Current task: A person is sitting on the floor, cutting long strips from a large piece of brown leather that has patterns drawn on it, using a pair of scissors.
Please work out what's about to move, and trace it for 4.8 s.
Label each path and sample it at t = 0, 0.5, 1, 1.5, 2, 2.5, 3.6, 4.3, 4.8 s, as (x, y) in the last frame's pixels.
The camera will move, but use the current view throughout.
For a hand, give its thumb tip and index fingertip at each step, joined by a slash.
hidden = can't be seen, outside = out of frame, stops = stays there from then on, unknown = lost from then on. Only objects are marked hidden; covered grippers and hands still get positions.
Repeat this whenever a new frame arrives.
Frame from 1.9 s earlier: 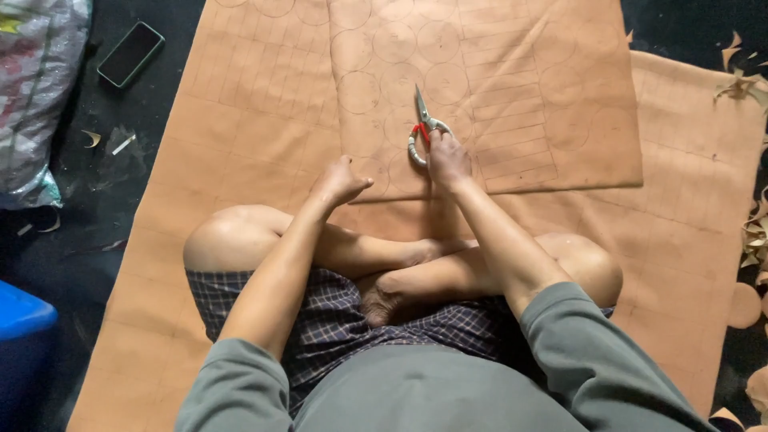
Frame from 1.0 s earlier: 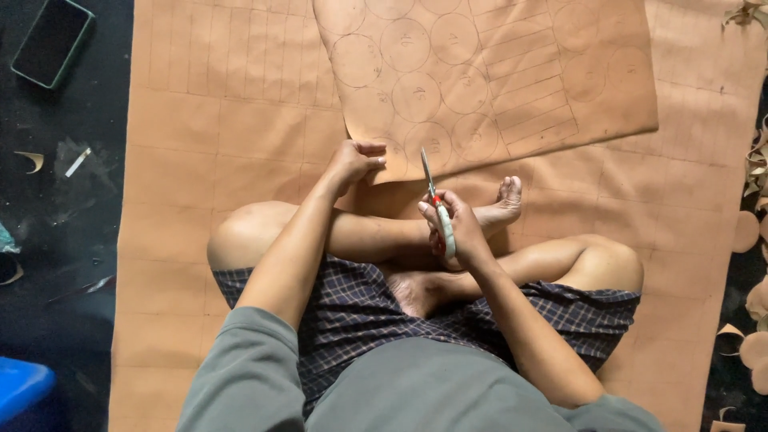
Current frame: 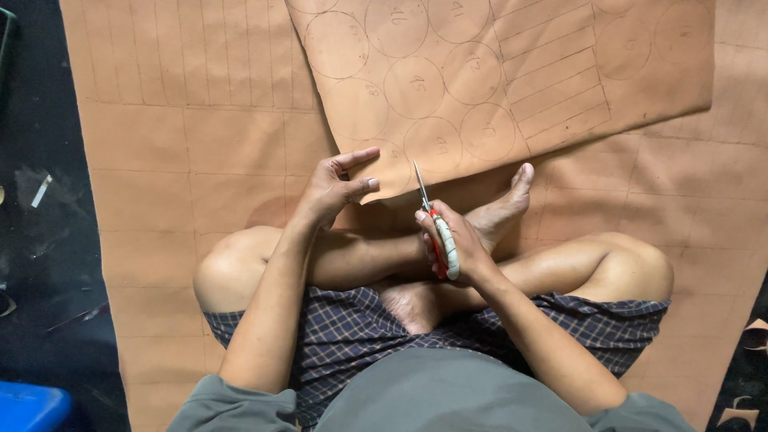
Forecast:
scissors with red and white handles: (433, 222) (431, 216) (428, 207) (423, 196) (416, 180) (409, 165) (389, 122) (382, 90) (372, 63)
large brown leather sheet with drawn patterns: (498, 79) (499, 83) (495, 77) (494, 73) (491, 68) (491, 57) (482, 38) (474, 30) (473, 28)
left hand: (384, 183)/(376, 149) (380, 185)/(373, 150) (378, 186)/(372, 150) (378, 188)/(373, 150) (373, 191)/(373, 152) (372, 193)/(372, 154) (361, 198)/(365, 157) (355, 202)/(361, 160) (352, 205)/(358, 164)
right hand: (417, 215)/(417, 228) (413, 207)/(412, 221) (408, 201)/(409, 213) (404, 187)/(406, 201) (398, 171)/(398, 189) (389, 152)/(390, 171) (371, 109)/(378, 128) (363, 77)/(370, 95) (346, 51)/(361, 75)

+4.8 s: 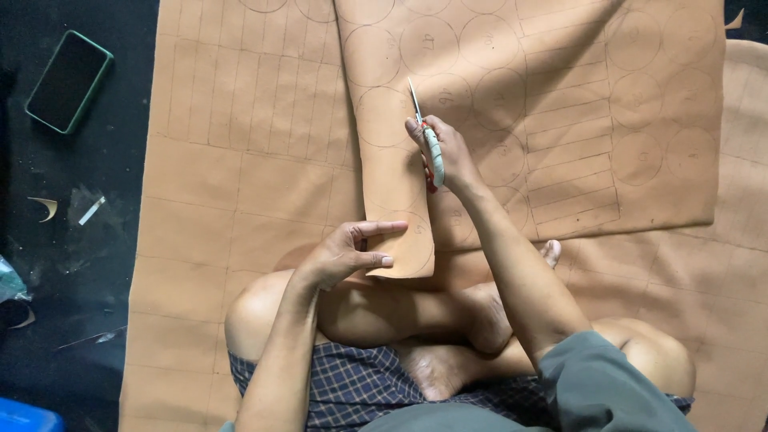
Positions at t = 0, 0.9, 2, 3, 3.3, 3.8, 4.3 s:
scissors with red and white handles: (426, 134) (424, 122) (414, 90) (417, 87) (420, 86) (420, 82) (419, 98)
large brown leather sheet with drawn patterns: (528, 122) (527, 108) (517, 95) (519, 83) (520, 81) (520, 75) (524, 80)
left hand: (395, 262)/(403, 223) (394, 80)/(340, 75) (396, 108)/(376, 64) (402, 140)/(384, 94) (407, 150)/(386, 104) (405, 168)/(386, 121) (417, 206)/(394, 160)
right hand: (406, 122)/(413, 143) (406, 112)/(407, 127) (392, 74)/(399, 100) (398, 68)/(407, 99) (399, 67)/(410, 105) (395, 65)/(416, 115) (396, 106)/(415, 126)

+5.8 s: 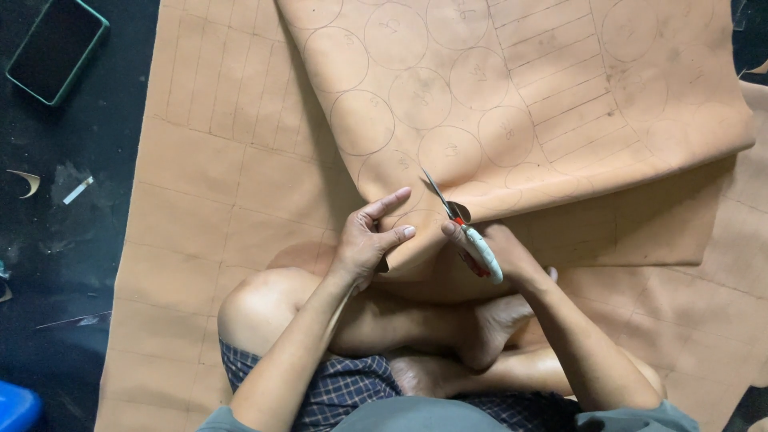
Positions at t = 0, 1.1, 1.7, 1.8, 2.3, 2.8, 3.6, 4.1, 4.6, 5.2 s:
scissors with red and white handles: (462, 228) (437, 225) (429, 215) (426, 212) (411, 203) (419, 193) (407, 188) (392, 173) (373, 145) (365, 134)
large brown leather sheet with drawn patterns: (516, 114) (513, 127) (502, 125) (501, 124) (495, 122) (496, 119) (482, 111) (477, 104) (468, 100) (467, 96)
left hand: (416, 233)/(403, 188) (420, 282)/(406, 235) (426, 303)/(414, 253) (426, 306)/(419, 259) (424, 317)/(415, 269) (374, 210)/(357, 169) (374, 192)/(356, 160) (375, 195)/(356, 160) (377, 205)/(355, 163) (378, 216)/(359, 173)
right hand: (443, 224)/(472, 271) (415, 221)/(420, 227) (408, 210)/(414, 215) (403, 208)/(428, 220) (387, 197)/(415, 213) (403, 199)/(407, 196) (386, 186)/(400, 198) (365, 172)/(381, 178) (347, 138)/(367, 154) (337, 130)/(355, 141)

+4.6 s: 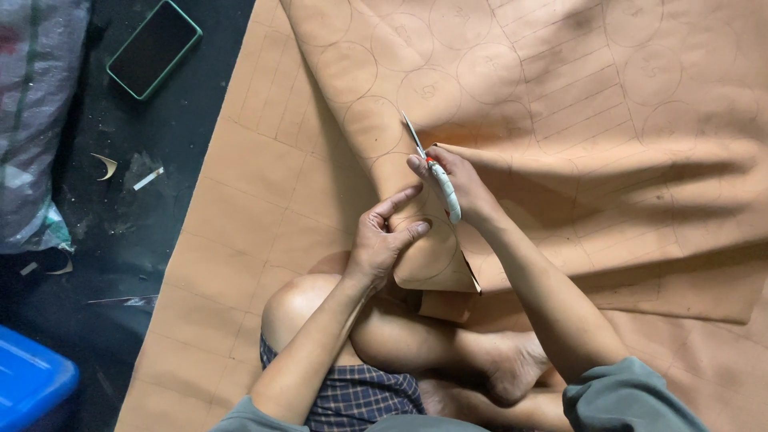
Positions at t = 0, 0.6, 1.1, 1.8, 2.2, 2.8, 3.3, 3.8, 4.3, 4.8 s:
scissors with red and white handles: (432, 167) (425, 155) (411, 136) outside (759, 267) (581, 346) (547, 282) (599, 298) (606, 302) (560, 299)
large brown leather sheet with drawn patterns: (534, 134) (533, 131) (535, 133) (550, 124) (556, 133) (685, 244) (695, 247) (703, 232) (685, 226) (680, 231)
left hand: (430, 224)/(412, 181) (430, 235)/(414, 191) (428, 238)/(413, 193) (443, 236)/(427, 193) (459, 260)/(442, 215) (510, 398)/(502, 333) (526, 348)/(526, 291) (502, 334)/(499, 326) (548, 244)/(543, 224) (530, 260)/(520, 217)
right hand: (409, 158)/(423, 174) (400, 149)/(413, 160) (384, 131)/(402, 141) (739, 160)/outside (746, 269)/outside (569, 330)/(551, 342) (533, 263)/(528, 276) (588, 285)/(570, 298) (586, 284)/(578, 292) (544, 285)/(545, 299)

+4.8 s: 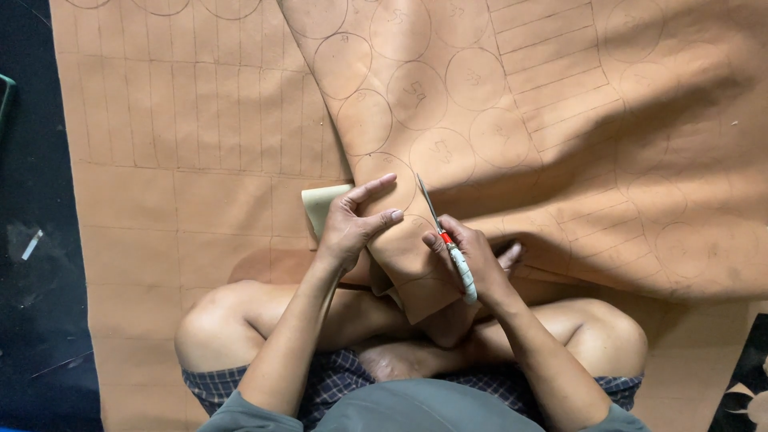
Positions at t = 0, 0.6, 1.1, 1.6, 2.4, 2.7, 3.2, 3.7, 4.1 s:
scissors with red and white handles: (448, 241) (436, 226) (425, 208) (413, 194) (397, 167) (387, 153) (374, 135) (361, 112) (346, 91)
large brown leather sheet with drawn patterns: (534, 138) (523, 139) (518, 140) (514, 132) (506, 128) (505, 125) (512, 123) stops
left hand: (404, 213)/(387, 172) (398, 218)/(377, 169) (394, 222)/(374, 172) (393, 233)/(373, 182) (389, 239)/(367, 184) (387, 245)/(367, 189) (379, 248)/(357, 194) (373, 249)/(352, 194) (367, 254)/(345, 196)
right hand: (427, 233)/(438, 245) (413, 215)/(426, 233) (401, 197)/(414, 217) (390, 183)/(406, 204) (373, 160)/(389, 181) (363, 144)/(379, 167) (348, 124)/(370, 149) (333, 104)/(359, 129) (313, 87)/(339, 109)

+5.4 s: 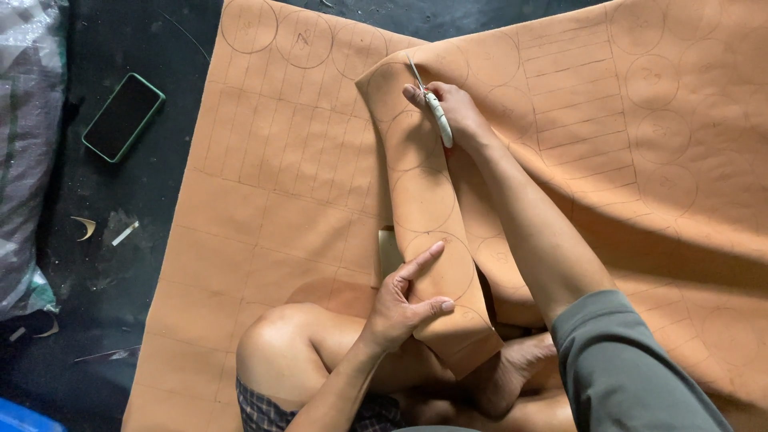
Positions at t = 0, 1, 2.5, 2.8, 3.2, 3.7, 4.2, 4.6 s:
scissors with red and white handles: (430, 101) (605, 334) (767, 221) outside (662, 333) outside outside outside
large brown leather sheet with drawn patterns: (594, 180) (634, 218) (694, 154) (649, 187) (629, 187) (582, 266) (580, 325) (597, 350)
long leather strip with drawn circles: (426, 210) (316, 152) (303, 125) stops
left hand: (457, 306)/(443, 246) (289, 95)/(291, 87) (593, 100)/(563, 104) (512, 220)/(507, 199) (561, 262)/(538, 263) (478, 356)/(433, 312) (494, 422)/(479, 387) (511, 422)/(483, 364)
right hand: (402, 87)/(429, 108) (581, 314)/(590, 311) (757, 229)/outside (737, 212)/outside (634, 319)/(678, 314) outside outside outside

